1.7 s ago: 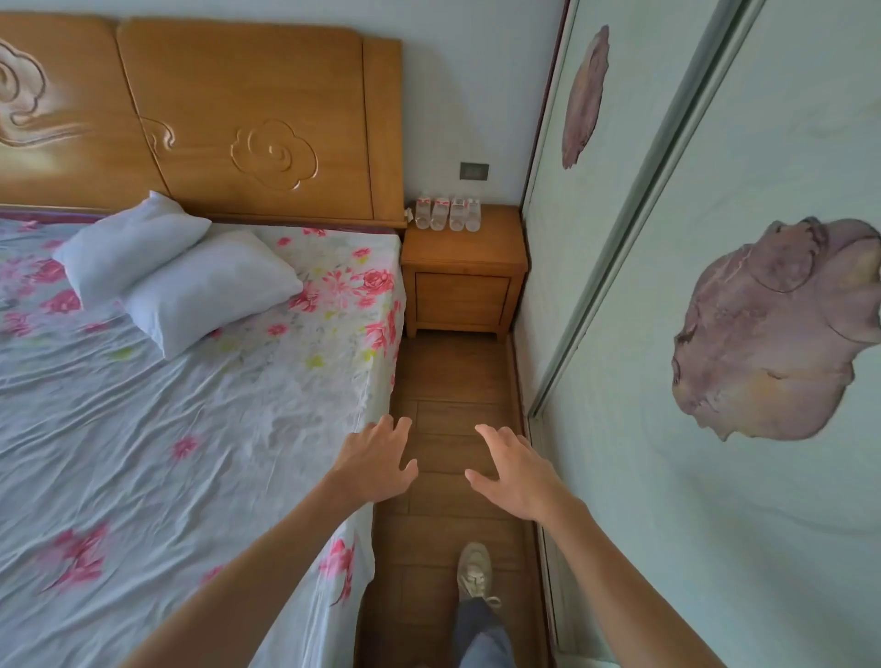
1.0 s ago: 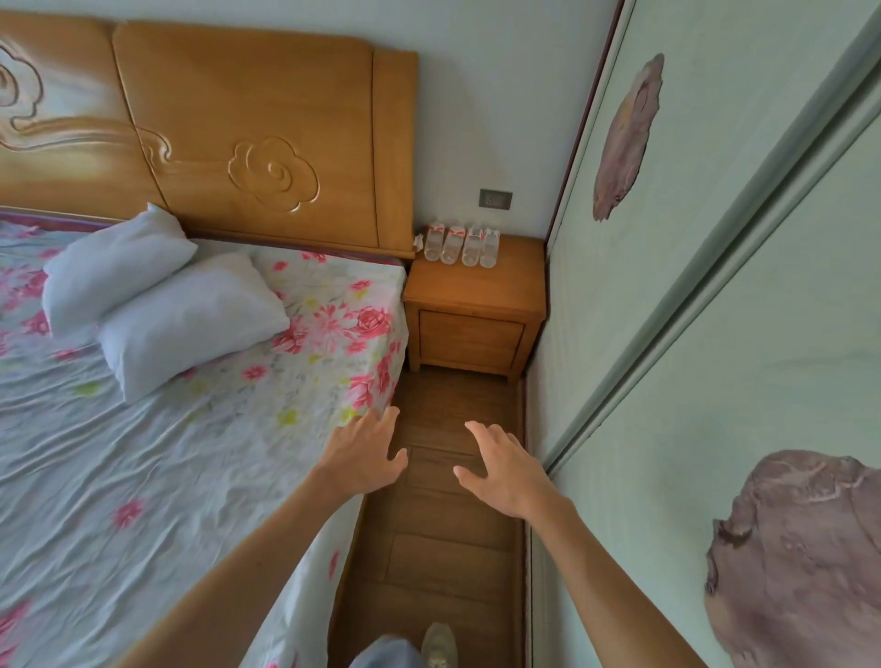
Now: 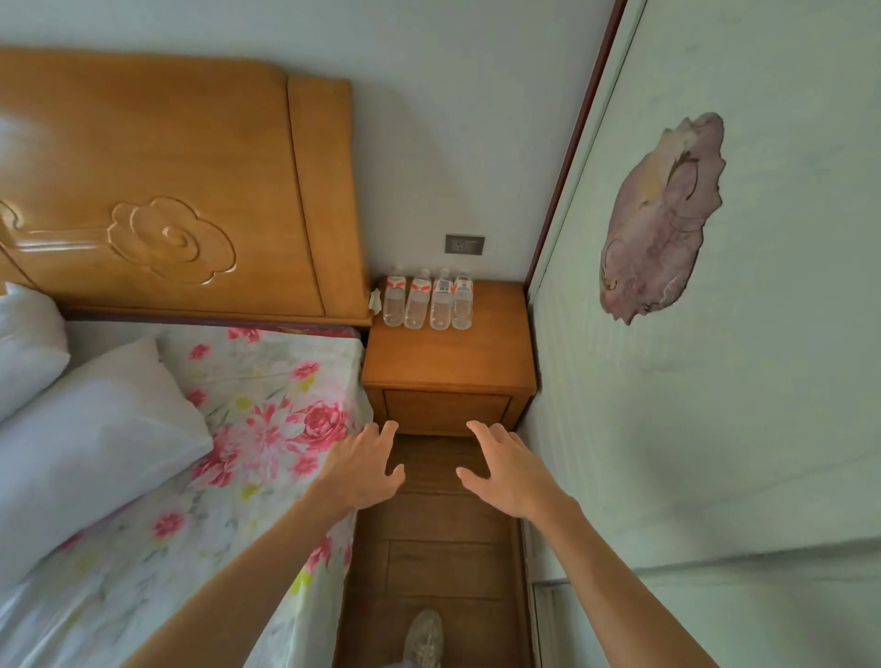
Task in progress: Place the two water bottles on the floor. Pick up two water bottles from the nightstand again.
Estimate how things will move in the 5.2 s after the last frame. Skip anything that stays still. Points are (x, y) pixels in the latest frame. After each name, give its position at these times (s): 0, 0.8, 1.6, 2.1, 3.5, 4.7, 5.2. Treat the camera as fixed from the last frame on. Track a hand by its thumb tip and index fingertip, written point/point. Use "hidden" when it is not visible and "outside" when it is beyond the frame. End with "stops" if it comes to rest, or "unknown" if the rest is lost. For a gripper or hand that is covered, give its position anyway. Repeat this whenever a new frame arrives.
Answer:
clear water bottle with red-and-white label: (440, 302) (440, 302) (440, 302) (440, 302) (445, 297) (434, 241) (406, 196)
clear water bottle with red-and-white label: (463, 302) (463, 302) (463, 302) (463, 302) (465, 299) (457, 252) (435, 202)
left hand: (409, 453)/(397, 412) (437, 318)/(428, 296) (447, 280)/(440, 268) (446, 286)/(440, 272) (460, 310)/(435, 278) (452, 251)/(418, 226) (431, 205)/(388, 180)
right hand: (456, 462)/(468, 414) (464, 320)/(472, 296) (458, 282)/(467, 270) (460, 285)/(469, 275) (453, 301)/(470, 295) (444, 258)/(461, 244) (420, 204)/(437, 193)

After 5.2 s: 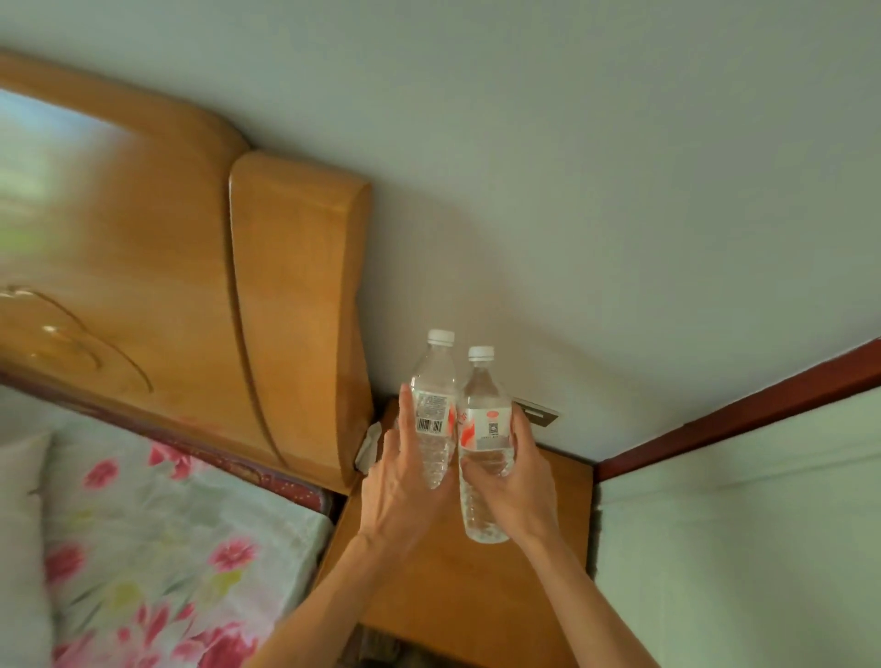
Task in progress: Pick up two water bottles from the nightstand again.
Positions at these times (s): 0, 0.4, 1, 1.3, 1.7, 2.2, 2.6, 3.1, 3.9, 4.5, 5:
clear water bottle with red-and-white label: (434, 410) (341, 435) outside outside hidden hidden hidden hidden hidden hidden hidden
clear water bottle with red-and-white label: (485, 443) (433, 452) (146, 587) outside hidden hidden hidden hidden hidden hidden hidden
left hand: (473, 460)/(403, 387) (410, 480)/(288, 415) (92, 648)/outside unknown
right hand: (452, 457)/(496, 402) (398, 480)/(439, 390) (83, 660)/(126, 504) outside unknown

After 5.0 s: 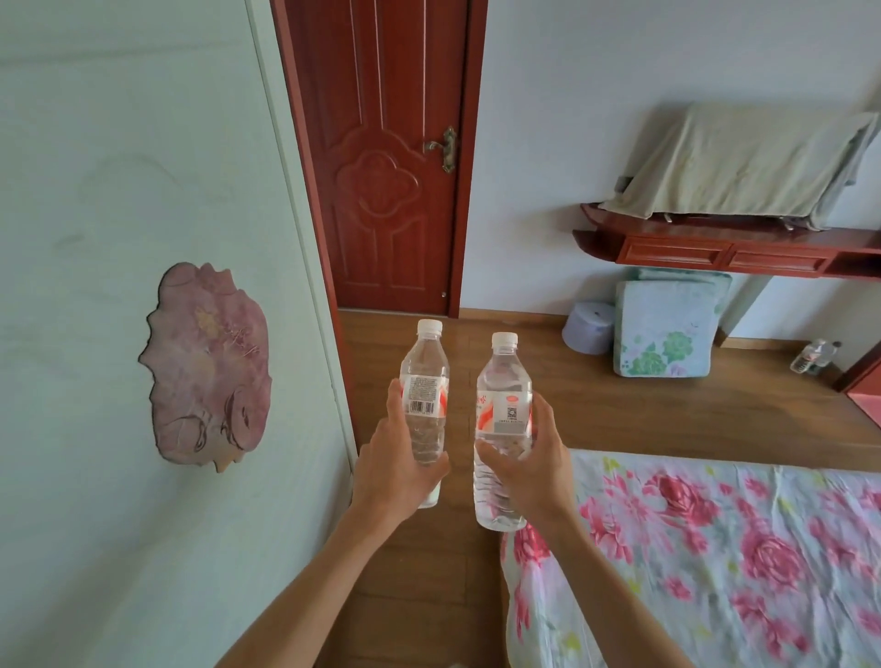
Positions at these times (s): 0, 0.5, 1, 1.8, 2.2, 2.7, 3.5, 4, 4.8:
clear water bottle with red-and-white label: (424, 409) (441, 314) (443, 265) (453, 209) (476, 197) (514, 182) (607, 182) (661, 182) (759, 205)
clear water bottle with red-and-white label: (502, 430) (500, 327) (488, 281) (491, 225) (508, 210) (545, 191) (630, 187) (681, 193) (784, 206)
left hand: (459, 449)/(404, 376) (468, 345)/(423, 290) (464, 291)/(428, 243) (465, 229)/(439, 191) (484, 216)/(463, 180) (522, 200)/(504, 165) (610, 198)/(604, 168) (657, 193)/(663, 171) (755, 222)/(763, 191)
right hand: (475, 440)/(520, 390) (481, 337)/(511, 302) (471, 288)/(497, 260) (477, 229)/(502, 210) (495, 214)/(515, 199) (532, 195)/(554, 180) (617, 187)/(647, 179) (667, 194)/(699, 184) (768, 200)/(811, 202)

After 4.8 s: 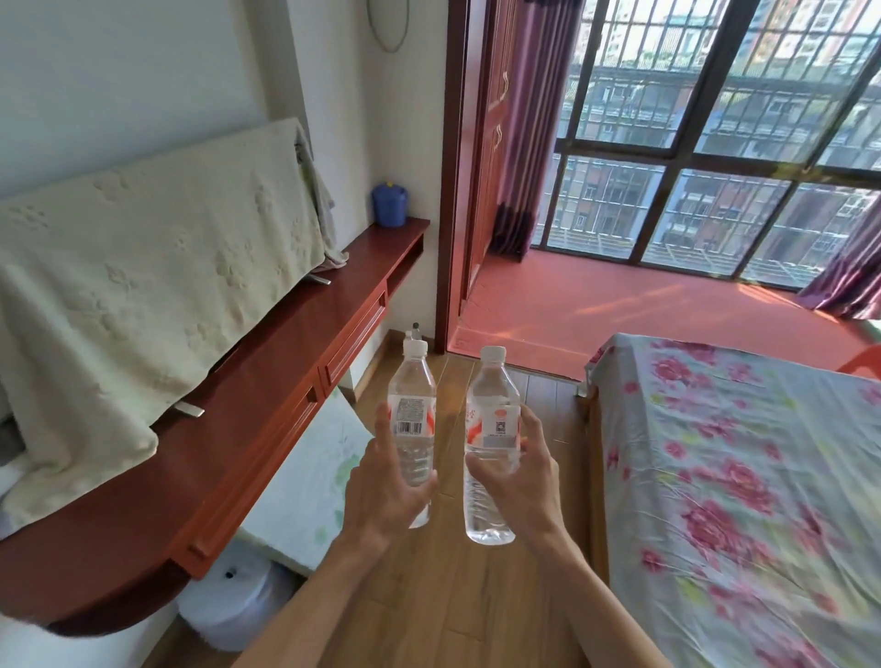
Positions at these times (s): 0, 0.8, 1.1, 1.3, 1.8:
clear water bottle with red-and-white label: (412, 428) (492, 319) (506, 277) (514, 262) (529, 238)
clear water bottle with red-and-white label: (491, 442) (546, 323) (554, 271) (557, 257) (568, 240)
left hand: (445, 468)/(389, 397) (517, 349)/(480, 296) (524, 306)/(497, 254) (528, 291)/(503, 238) (540, 263)/(519, 217)
right hand: (462, 456)/(508, 397) (527, 321)/(559, 302) (536, 266)/(567, 257) (540, 257)/(569, 244) (552, 242)/(578, 227)

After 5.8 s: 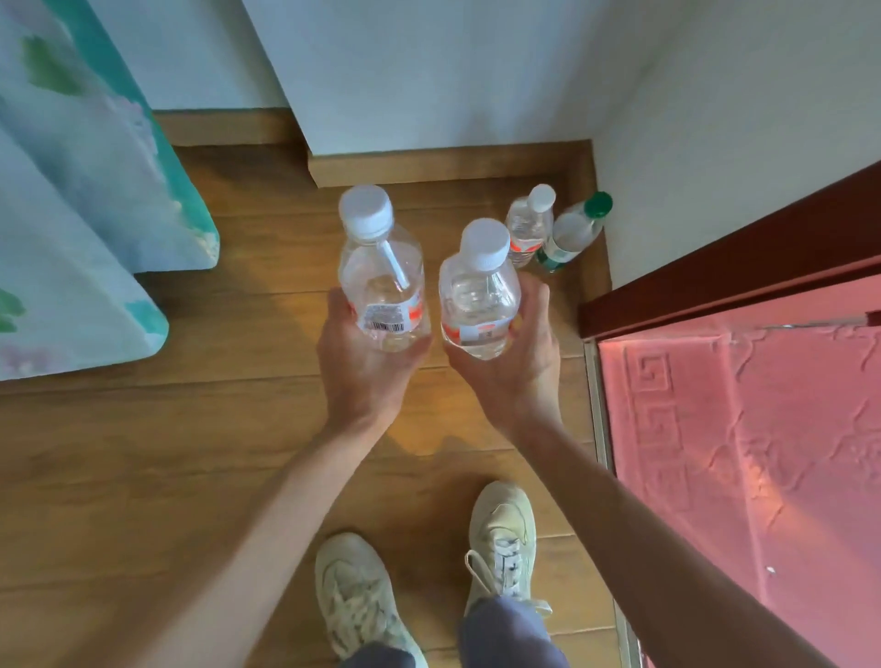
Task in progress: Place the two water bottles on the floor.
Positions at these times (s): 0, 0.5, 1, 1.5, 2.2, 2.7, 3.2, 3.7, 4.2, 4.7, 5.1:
clear water bottle with red-and-white label: (383, 280) (403, 233) (418, 221) (422, 226) (429, 230) (424, 232) (424, 232) (424, 232) (424, 232) hidden hidden
clear water bottle with red-and-white label: (479, 292) (461, 232) (466, 219) (469, 224) (474, 223) (468, 226) (468, 226) (468, 226) (468, 226) hidden hidden
left hand: (437, 328)/(378, 289) (442, 273)/(395, 237) (448, 253)/(408, 223) (448, 260)/(412, 235) (449, 265)/(416, 239) (416, 352)/(376, 311) (337, 494)/(293, 392) unknown
right hand: (444, 335)/(504, 280) (435, 266)/(476, 220) (441, 243)/(480, 210) (444, 245)/(482, 214) (446, 249)/(485, 216) (458, 355)/(477, 321) (501, 503)/(492, 395) unknown

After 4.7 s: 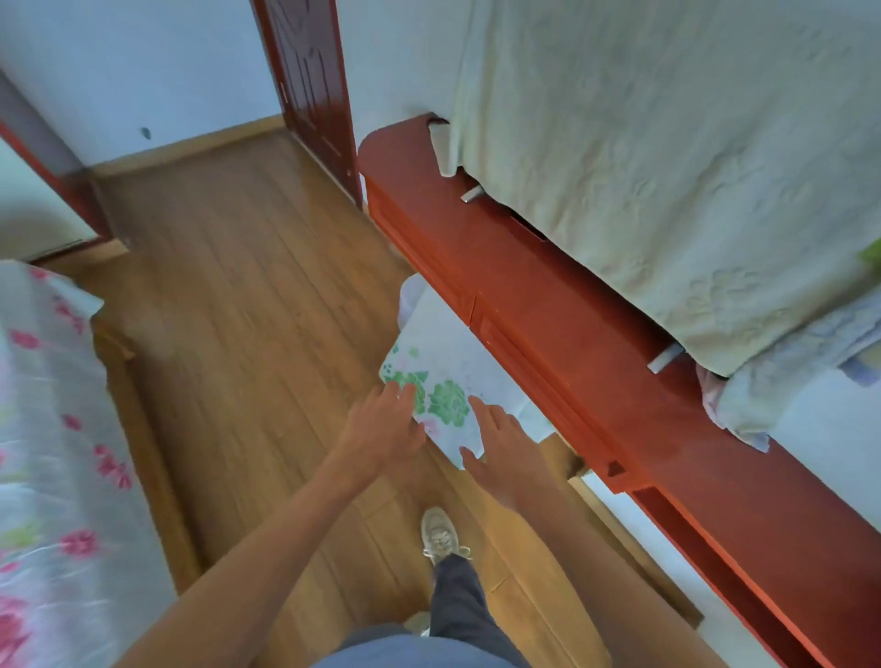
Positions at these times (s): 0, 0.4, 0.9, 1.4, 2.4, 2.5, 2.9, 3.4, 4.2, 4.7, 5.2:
left hand: (423, 418)/(413, 389) (385, 356)/(367, 337) (308, 331)/(279, 311) (172, 269)/(146, 254) (76, 152)/(51, 149) (76, 142)/(49, 137) (48, 117)/(26, 114) outside outside outside outside
right hand: (469, 441)/(474, 391) (439, 352)/(439, 307) (357, 317)/(348, 283) (213, 255)/(207, 222) (107, 137)/(97, 111) (106, 128)/(94, 102) (86, 110)/(76, 88) (7, 91)/outside outside outside outside

